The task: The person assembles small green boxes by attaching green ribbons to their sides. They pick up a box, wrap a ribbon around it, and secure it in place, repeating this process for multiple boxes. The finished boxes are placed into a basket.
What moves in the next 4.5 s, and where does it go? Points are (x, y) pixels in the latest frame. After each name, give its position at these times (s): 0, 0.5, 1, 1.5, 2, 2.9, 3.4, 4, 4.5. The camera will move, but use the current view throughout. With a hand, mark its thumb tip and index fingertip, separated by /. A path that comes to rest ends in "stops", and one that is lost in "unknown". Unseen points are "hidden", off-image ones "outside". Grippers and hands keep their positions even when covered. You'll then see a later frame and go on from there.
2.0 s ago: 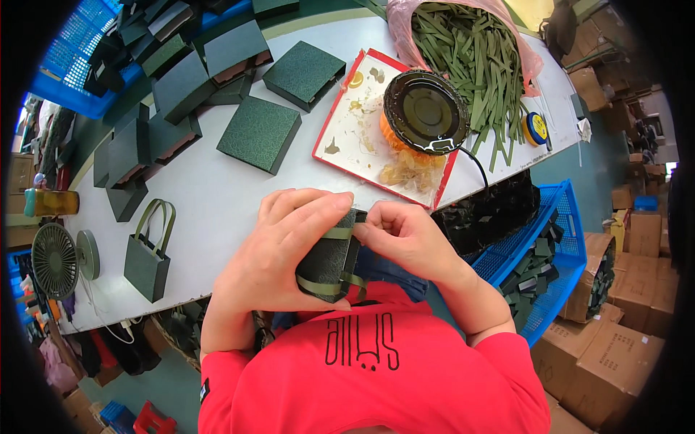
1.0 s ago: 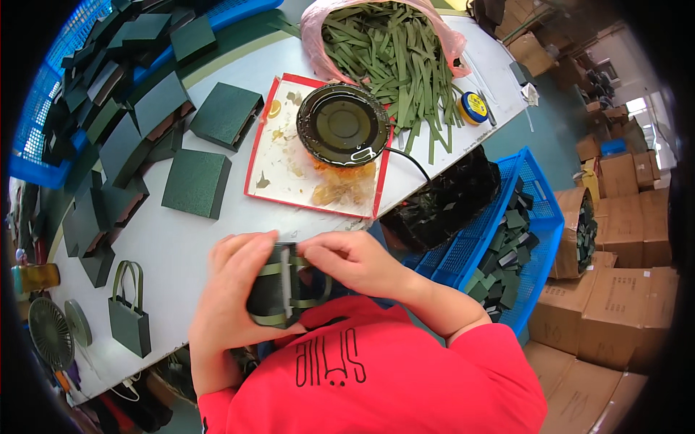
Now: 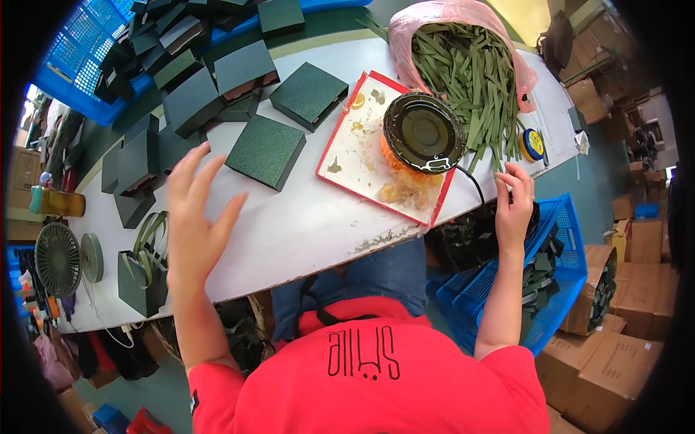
dark green box: (265, 152) (248, 154) (210, 210) (249, 216) (280, 218) (282, 218) (307, 243) (318, 251) (309, 243)
olive green ribbon: (498, 165) (485, 179) (530, 146) (499, 119) (457, 184) (444, 171) (354, 264) (339, 273) (350, 263)
left hand: (230, 202)/(215, 155) (243, 191)/(225, 138) (210, 235)/(208, 183) (262, 246)/(251, 181) (284, 248)/(274, 179) (290, 249)/(278, 180) (317, 277)/(318, 194) (322, 282)/(332, 207) (316, 272)/(320, 200)
right hand: (498, 179)/(500, 175) (498, 168)/(483, 166) (559, 88)/(555, 87) (505, 69)/(505, 70) (468, 184)/(457, 184) (444, 174)/(442, 184) (362, 266)/(367, 270) (336, 274)/(351, 283) (364, 251)/(360, 256)

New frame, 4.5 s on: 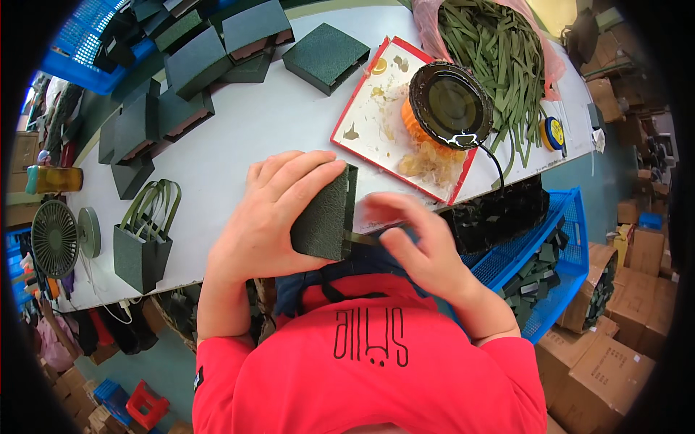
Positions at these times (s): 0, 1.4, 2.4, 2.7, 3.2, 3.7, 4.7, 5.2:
dark green box: (324, 214) (299, 221) hidden hidden (331, 234) (337, 238) (248, 175) (239, 183)
olive green ribbon: (366, 239) (413, 218) (406, 215) (411, 220) (387, 267) (385, 271) (317, 143) (220, 111)
left hand: (328, 246)/(340, 167) (312, 260)/(302, 177) unknown
right hand: (383, 226)/(377, 232) (486, 188)/(472, 174) (461, 151)/(456, 165) (465, 156)/(461, 171) (385, 216)/(383, 223) (368, 212)/(374, 225) (510, 175)/(512, 169) (520, 178)/(523, 175)

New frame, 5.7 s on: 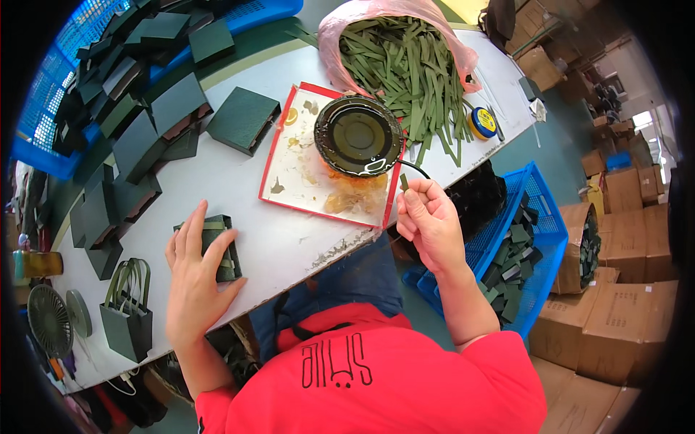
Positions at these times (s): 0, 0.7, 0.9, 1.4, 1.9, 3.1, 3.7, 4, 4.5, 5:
dark green box: (215, 248) (220, 253) (221, 253) (231, 255) (269, 272) (263, 258) (239, 270) (246, 269) (268, 268) (270, 269)
olive green ribbon: (217, 225) (222, 260) (223, 261) (228, 269) (262, 283) (260, 276) (232, 287) (238, 285) (262, 284) (264, 285)
olive green ribbon: (404, 184) (382, 172) (381, 172) (374, 202) (290, 290) (304, 270) (338, 248) (334, 248) (347, 249) (348, 248)
left hand: (236, 282)/(226, 243) (238, 284)/(217, 226) (237, 283)/(217, 225) (254, 285)/(219, 215) (289, 306)/(265, 221) (289, 289)/(250, 208) (267, 303)/(225, 229) (269, 303)/(231, 226) (287, 302)/(261, 226) (286, 304)/(264, 226)
right hand: (410, 191)/(404, 187) (383, 176)/(381, 184) (382, 176)/(383, 186) (376, 206)/(381, 211) (295, 291)/(307, 292) (309, 304)/(305, 315) (400, 213)/(381, 199) (408, 196)/(394, 193) (388, 177)/(380, 185) (387, 175)/(385, 187)

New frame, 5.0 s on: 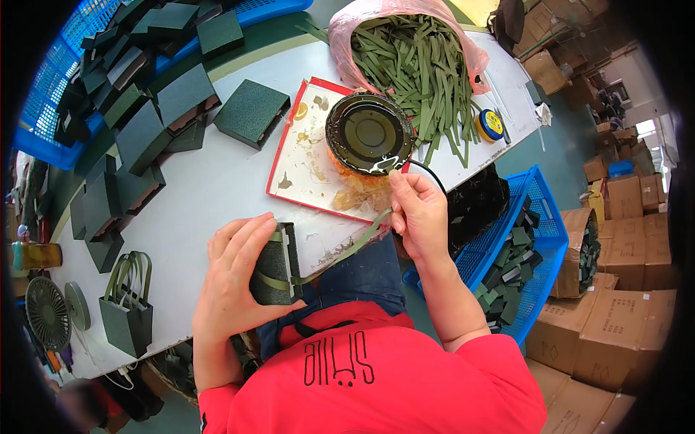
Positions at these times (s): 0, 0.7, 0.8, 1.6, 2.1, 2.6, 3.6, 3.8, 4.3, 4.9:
dark green box: (276, 265) (274, 267) (281, 271) (298, 284) (293, 282) (259, 270) (113, 333) stops
dark green box: (102, 205) (102, 205) (102, 205) (102, 205) (102, 205) (102, 205) (102, 205) (107, 188) (207, 229) (171, 228)
olive green ribbon: (270, 281) (270, 283) (274, 288) (291, 300) (283, 297) (241, 288) hidden hidden hidden hidden
olive green ribbon: (356, 245) (349, 269) (339, 283) (327, 294) (327, 290) (300, 260) hidden hidden hidden hidden
left hand: (292, 301)/(273, 221) (296, 303)/(274, 220) (303, 307)/(282, 222) (304, 313)/(313, 243) (307, 311)/(300, 234) (289, 304)/(245, 214) (107, 189)/(79, 186) (126, 196)/(104, 181) (212, 266)/(198, 224) (183, 251)/(128, 227)
right hand: (397, 173)/(394, 186) (378, 210)/(381, 218) (354, 239)/(357, 242) (315, 255)/(326, 264) (315, 246)/(316, 256) (370, 221)/(360, 218) (431, 181)/(428, 170) (447, 175)/(450, 170) (471, 161)/(473, 176) (460, 183)/(461, 174)

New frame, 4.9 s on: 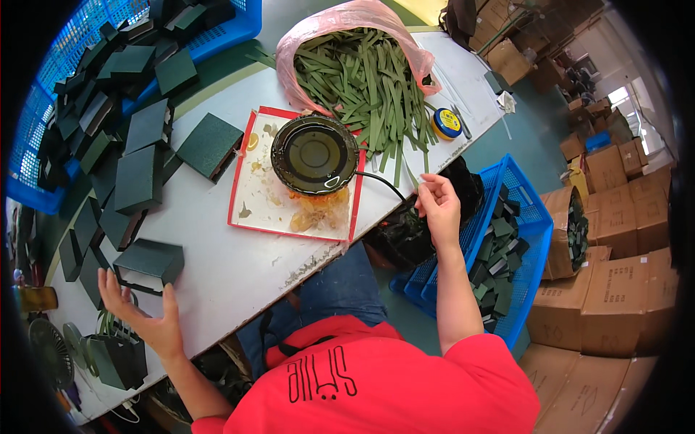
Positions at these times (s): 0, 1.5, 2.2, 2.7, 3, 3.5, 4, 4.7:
dark green box: (149, 266) (213, 264) (225, 271) (225, 271) (226, 271) (246, 284) (252, 291) (230, 276)
olive green ribbon: (413, 179) (377, 193) (353, 188) (343, 182) (347, 184) (290, 291) (280, 304) (269, 284)
left hand: (163, 286)/(111, 268) (233, 291)/(212, 242) (238, 300)/(217, 237) (238, 297)/(216, 238) (238, 298)/(216, 236) (260, 312)/(235, 241) (265, 320)/(244, 247) (250, 304)/(221, 237)
right hand: (421, 187)/(422, 177) (382, 199)/(377, 192) (357, 191)/(354, 198) (349, 186)/(352, 197) (353, 187)/(356, 196) (297, 292)/(303, 291) (280, 307)/(296, 308) (308, 293)/(302, 288)

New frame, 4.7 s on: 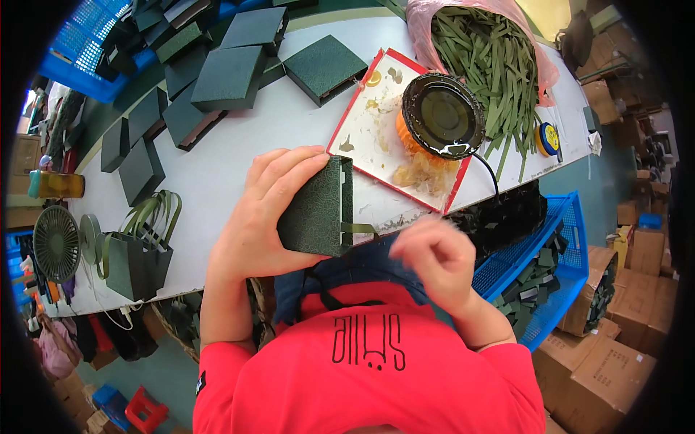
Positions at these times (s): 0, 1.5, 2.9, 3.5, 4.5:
dark green box: (318, 206) (329, 224) (342, 245) (339, 242) (341, 237)
olive green ribbon: (362, 229) (409, 218) (378, 279) (384, 257) (386, 217)
left hand: (325, 243)/(331, 159) (329, 261)/(339, 184) (334, 280)/(361, 190) (334, 275)/(356, 195) (335, 267)/(358, 194)
right hand: (396, 251)/(392, 245) (470, 164)/(456, 175) (378, 223)/(383, 240) (385, 215)/(375, 232) (360, 255)/(367, 251)

